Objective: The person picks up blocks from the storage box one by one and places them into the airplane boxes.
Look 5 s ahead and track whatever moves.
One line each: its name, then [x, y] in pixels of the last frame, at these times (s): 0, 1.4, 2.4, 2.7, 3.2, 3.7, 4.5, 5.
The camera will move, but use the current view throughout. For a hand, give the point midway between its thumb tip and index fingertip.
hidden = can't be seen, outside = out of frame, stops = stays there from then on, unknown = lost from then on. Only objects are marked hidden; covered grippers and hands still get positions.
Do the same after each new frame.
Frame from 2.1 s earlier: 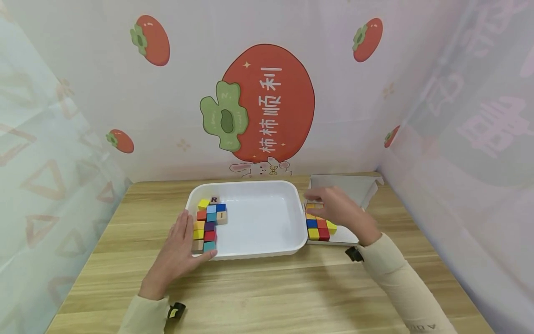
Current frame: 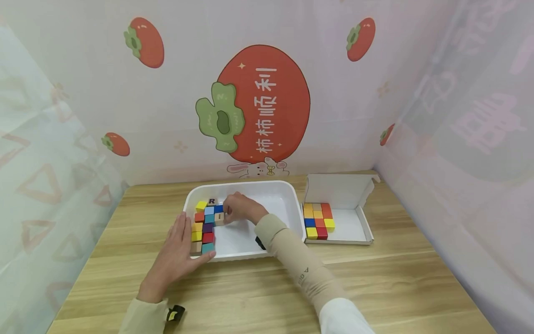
wooden block with letter I: [219, 219] [246, 207] [316, 211] [329, 220] [334, 231] stops
right hand: [222, 221] [248, 210] [320, 216] [334, 226] [339, 235] [336, 236] [326, 221] [284, 211]

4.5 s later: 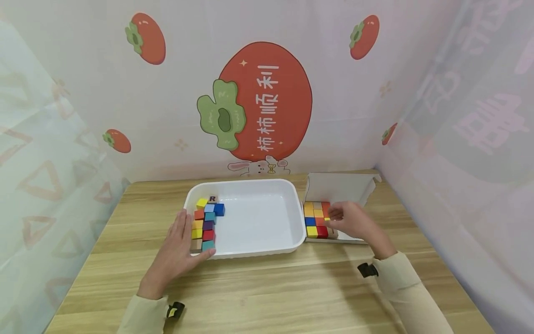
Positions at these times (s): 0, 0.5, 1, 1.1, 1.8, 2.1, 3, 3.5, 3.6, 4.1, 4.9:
dark blue block: [219, 210] [219, 210] [219, 210] [219, 210] [219, 210] [219, 209] [234, 198] [259, 201] [266, 202] [306, 198] [338, 205]
right hand: [326, 221] [285, 210] [244, 201] [238, 201] [221, 209] [219, 210] [234, 199] [260, 203] [268, 205] [308, 202] [342, 207]

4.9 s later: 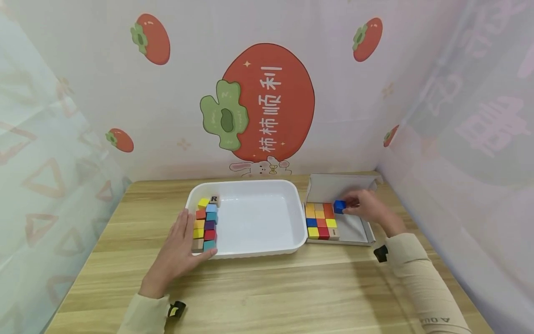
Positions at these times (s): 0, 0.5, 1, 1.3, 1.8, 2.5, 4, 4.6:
right hand: [343, 209] [343, 215] [341, 212] [341, 212] [328, 204] [263, 201] [213, 217] [213, 219]

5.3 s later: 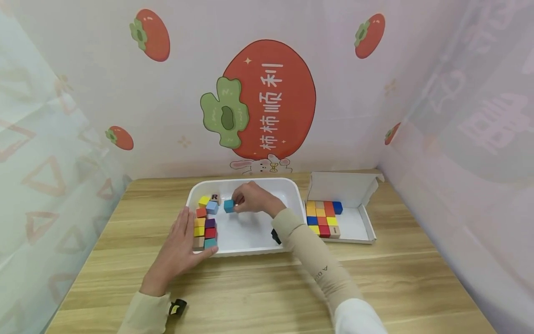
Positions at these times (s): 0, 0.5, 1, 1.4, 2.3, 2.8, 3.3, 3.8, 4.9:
teal-blue block: [229, 206] [246, 201] [280, 203] [316, 204] [342, 218] stops
right hand: [230, 208] [249, 204] [283, 207] [320, 209] [348, 221] [346, 219] [345, 219] [339, 212] [256, 204]

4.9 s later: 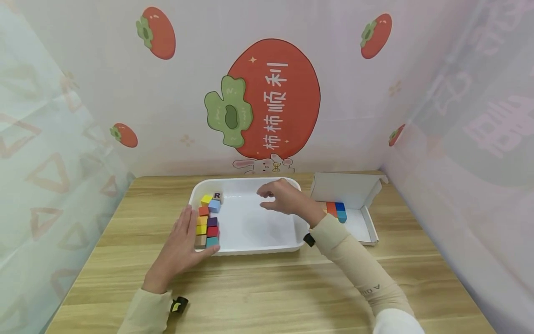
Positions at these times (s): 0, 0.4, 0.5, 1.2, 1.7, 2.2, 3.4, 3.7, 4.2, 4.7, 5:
purple block: [213, 222] [213, 222] [213, 222] [213, 222] [213, 221] [223, 215] [284, 216] [309, 214] [342, 220] [347, 224] [349, 223]
right hand: [258, 203] [234, 204] [231, 207] [215, 224] [213, 224] [222, 219] [287, 220] [312, 219] [346, 223] [352, 228] [353, 228]

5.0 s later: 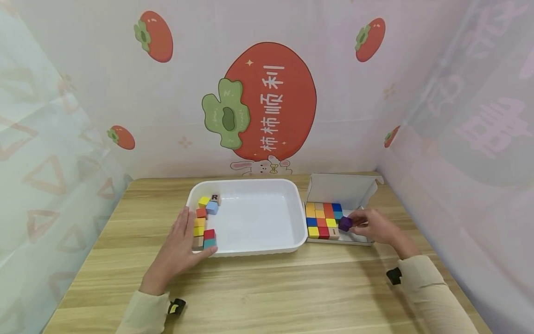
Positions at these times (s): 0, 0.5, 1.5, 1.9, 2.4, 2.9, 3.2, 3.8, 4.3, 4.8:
turquoise block: [209, 243] [209, 243] [209, 243] [209, 243] [209, 243] [209, 243] [209, 243] [209, 244] [223, 242] [247, 232]
right hand: [349, 228] [347, 228] [328, 217] [289, 222] [243, 235] [218, 241] [211, 247] [209, 248] [222, 245] [247, 234]

